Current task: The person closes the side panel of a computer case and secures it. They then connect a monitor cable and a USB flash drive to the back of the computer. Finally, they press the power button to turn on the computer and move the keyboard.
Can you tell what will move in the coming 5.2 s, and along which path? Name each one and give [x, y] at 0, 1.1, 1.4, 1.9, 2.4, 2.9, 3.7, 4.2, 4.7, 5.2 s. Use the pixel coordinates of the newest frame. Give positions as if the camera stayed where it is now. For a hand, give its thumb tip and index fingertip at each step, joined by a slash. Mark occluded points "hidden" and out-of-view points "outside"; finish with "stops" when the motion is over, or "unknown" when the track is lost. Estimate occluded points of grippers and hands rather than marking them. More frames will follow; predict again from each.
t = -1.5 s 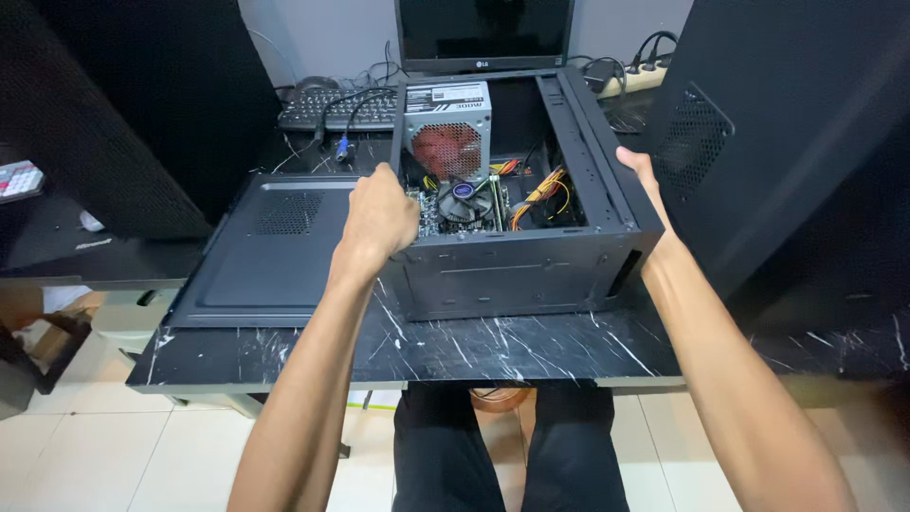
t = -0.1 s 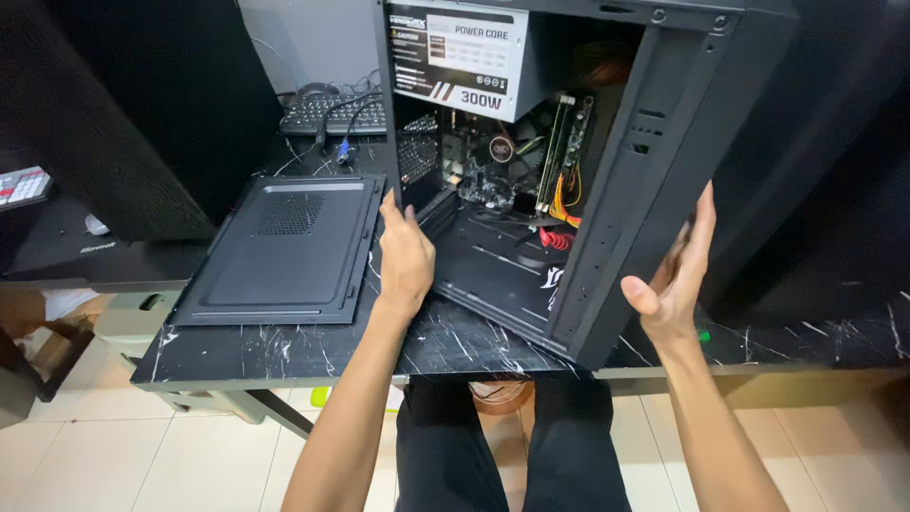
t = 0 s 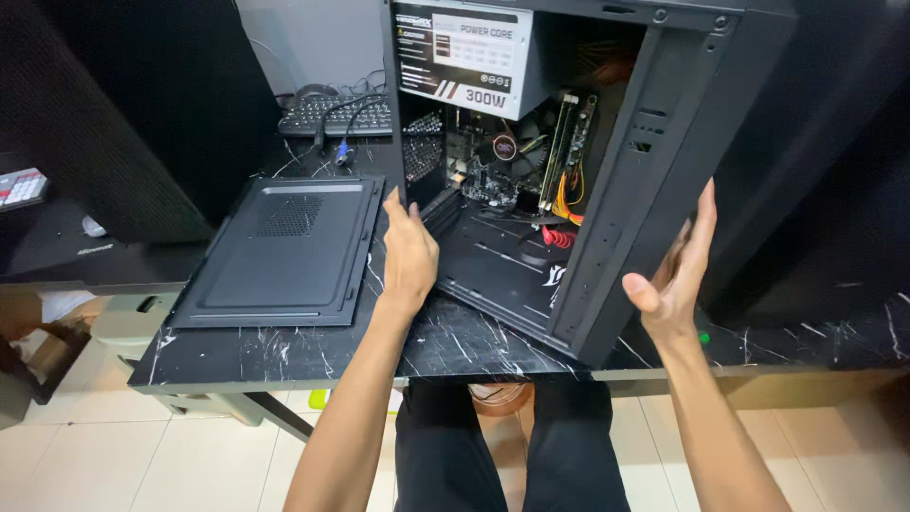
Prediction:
black SSD with white logo: [557, 280] [584, 256] [587, 254] [583, 251] [585, 259] [591, 256] [578, 263] stops
left hand: [413, 216]/[405, 199] [574, 264]/[575, 247] [583, 264]/[579, 237] [592, 251]/[582, 232] [575, 233]/[566, 221] [579, 219]/[574, 231] [587, 229]/[584, 227] [581, 235]/[585, 228] [578, 251]/[576, 236] [561, 267]/[581, 248]
right hand: [628, 281]/[719, 181] [664, 243]/[687, 203] [668, 245]/[693, 206] [664, 247]/[695, 209] [665, 247]/[695, 209] [662, 247]/[696, 210] [665, 250]/[693, 217] [668, 247]/[698, 213] [667, 245]/[701, 210] [671, 252]/[698, 218]

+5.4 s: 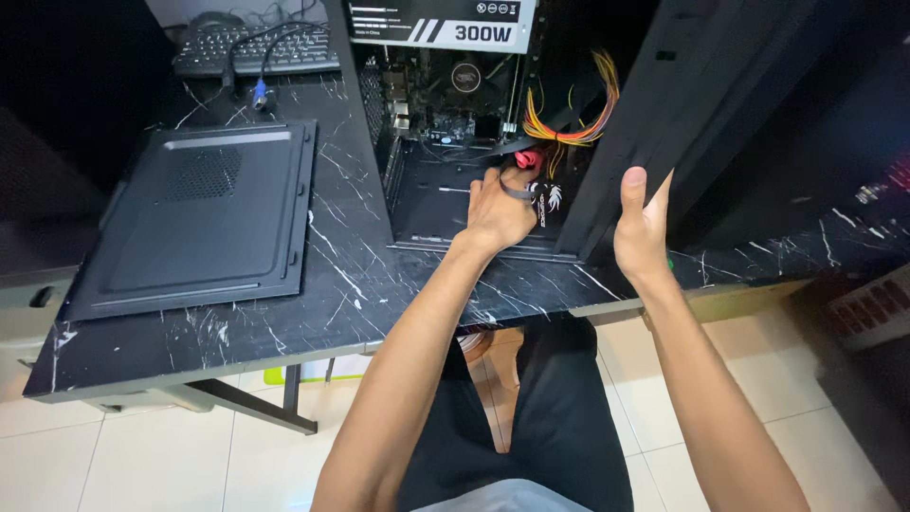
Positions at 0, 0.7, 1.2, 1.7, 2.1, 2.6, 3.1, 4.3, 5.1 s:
black computer case: [523, 121] [518, 118] [518, 117] [516, 119] [519, 118] [517, 114] [517, 110] [517, 95] [514, 96]
left hand: [527, 209]/[543, 188] [531, 207]/[534, 188] [550, 213]/[537, 187] [483, 227]/[487, 197] [479, 269]/[454, 243] [393, 219]/[363, 188] [401, 231]/[369, 202] [397, 239]/[367, 203] [418, 261]/[369, 214]
right hand: [641, 179]/[665, 142] [634, 184]/[663, 144] [632, 182]/[663, 142] [630, 179]/[666, 140] [560, 217]/[660, 148] [553, 220]/[662, 159] [564, 211]/[657, 150] [555, 244]/[569, 223] [496, 200]/[505, 150]

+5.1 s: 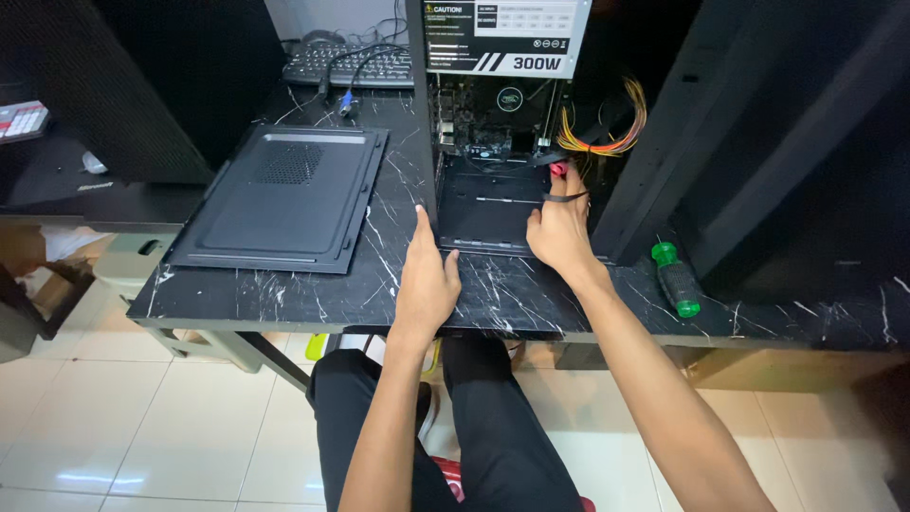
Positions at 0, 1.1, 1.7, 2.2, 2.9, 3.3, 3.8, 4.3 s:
black computer case: [562, 125] [525, 86] [525, 86] [608, 41] [569, 15] [582, 0] stops
black vented side panel: [284, 196] [284, 196] [284, 196] [284, 196] [284, 196] [284, 196] [302, 191] [313, 148]
left hand: [453, 260]/[418, 212] [309, 180]/[303, 158] [338, 165]/[350, 138] [450, 93]/[432, 1] [421, 42]/outside [374, 156]/[341, 121] [260, 211]/[204, 195] [137, 55]/[190, 81]
right hand: [536, 219]/[552, 173] [340, 205]/[364, 185] [295, 76]/[334, 75] outside outside outside [318, 187]/[373, 165] [384, 151]/[400, 166]

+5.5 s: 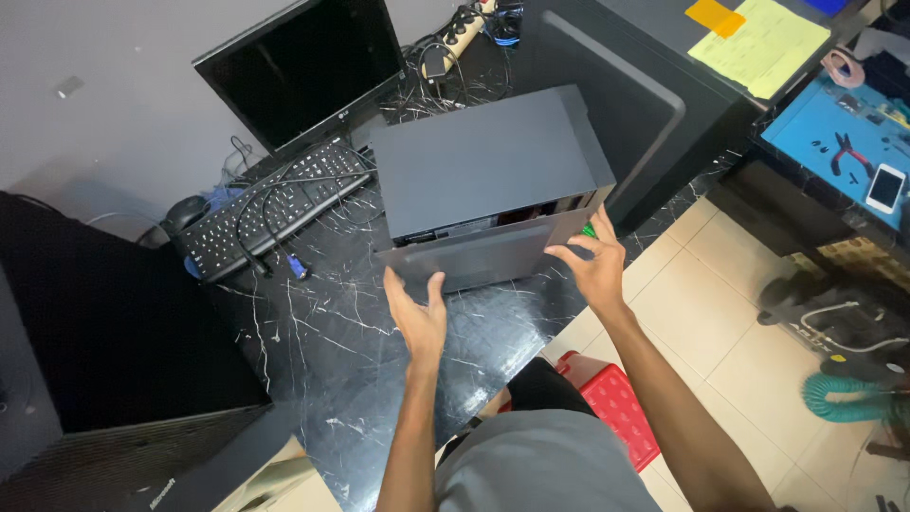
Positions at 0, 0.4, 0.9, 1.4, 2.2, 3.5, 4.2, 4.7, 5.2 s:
black computer case: [491, 178] [491, 178] [491, 178] [491, 178] [491, 178] [487, 175] [498, 173] [489, 168] [471, 165]
black vented side panel: [491, 253] [493, 243] [490, 243] [486, 238] [486, 236] [479, 233] [470, 229] [436, 208] [341, 197]
left hand: [440, 280]/[390, 269] [445, 275]/[393, 263] [444, 278]/[397, 267] [449, 273]/[395, 256] [445, 272]/[393, 253] [454, 266]/[395, 248] [465, 270]/[392, 236] [438, 266]/[391, 230] [359, 186]/[363, 171]
right hand: [546, 253]/[565, 251] [547, 247]/[576, 255] [545, 230]/[590, 159] [547, 227]/[583, 200] [546, 224]/[584, 200] [557, 227]/[590, 172] [529, 233]/[615, 173] [515, 224]/[609, 138] [401, 202]/[396, 163]

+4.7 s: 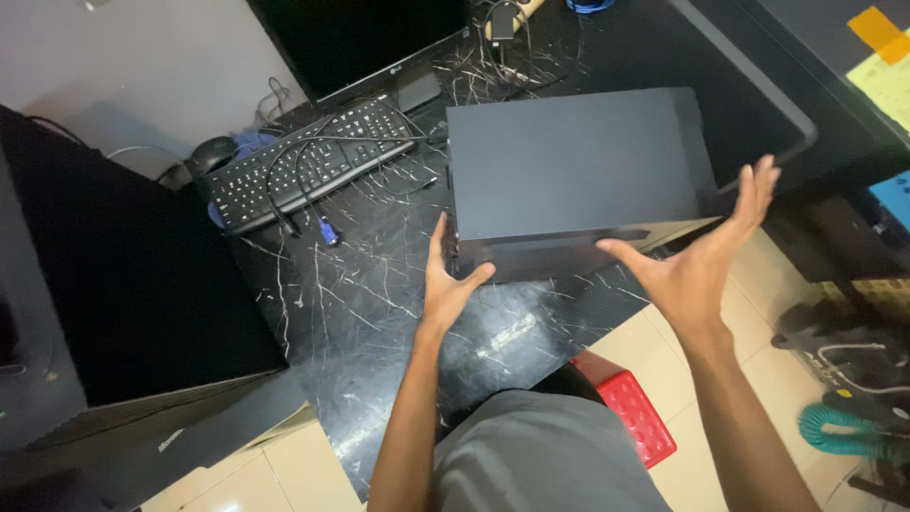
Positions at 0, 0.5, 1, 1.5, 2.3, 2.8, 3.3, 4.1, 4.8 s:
black computer case: [576, 176] [577, 178] [573, 175] [583, 177] [566, 198] stops
black vented side panel: [562, 255] [576, 273] stops
left hand: [493, 271]/[444, 220] [425, 175]/[429, 153] [448, 113]/[443, 108] [455, 137]/[445, 122] [367, 297]/[363, 267] outside [31, 509]/[13, 510] [205, 510]/[213, 499] [420, 310]/[421, 305]
right hand: [599, 247]/[747, 176] [480, 208]/[478, 158] [426, 183]/[439, 154] [427, 188]/[443, 156] [280, 353]/[268, 353] outside [79, 490]/[60, 475] [217, 510]/[224, 493] [421, 309]/[428, 306]

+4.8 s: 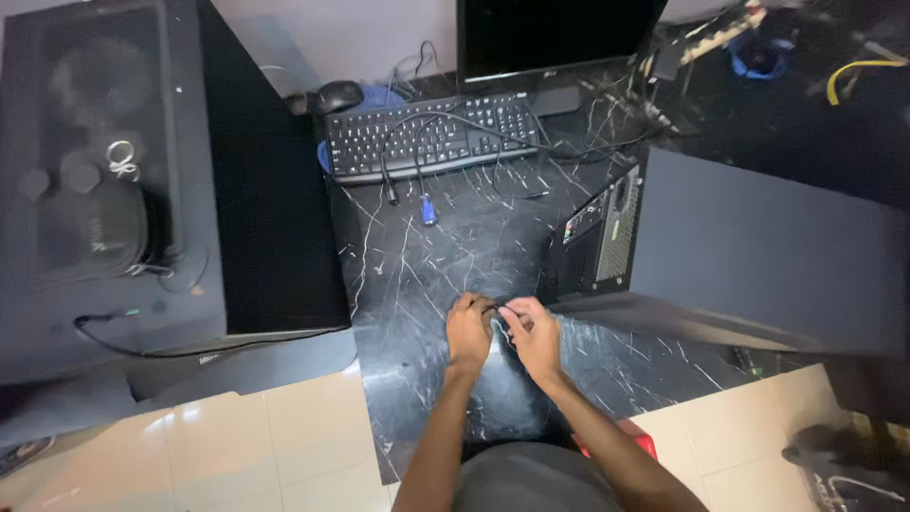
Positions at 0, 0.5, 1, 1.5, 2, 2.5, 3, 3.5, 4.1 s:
small black thumbscrew: hidden hidden hidden [629, 251] [629, 252] [634, 248] [627, 244] [625, 249] [612, 257]
left hand: [494, 313]/[496, 309] [498, 302]/[503, 302] [559, 304]/[564, 307] [591, 284]/[597, 279] [593, 290]/[598, 285] [601, 289]/[602, 273] [605, 286]/[601, 266] [594, 286]/[595, 268] [595, 284]/[589, 252]
right hand: [502, 315]/[507, 313] [506, 313]/[506, 309] [574, 307]/[576, 300] [676, 273]/[708, 246] [663, 271]/[682, 244] [660, 277]/[671, 249] [661, 275]/[666, 250] [644, 275]/[635, 252] [590, 306]/[599, 279]

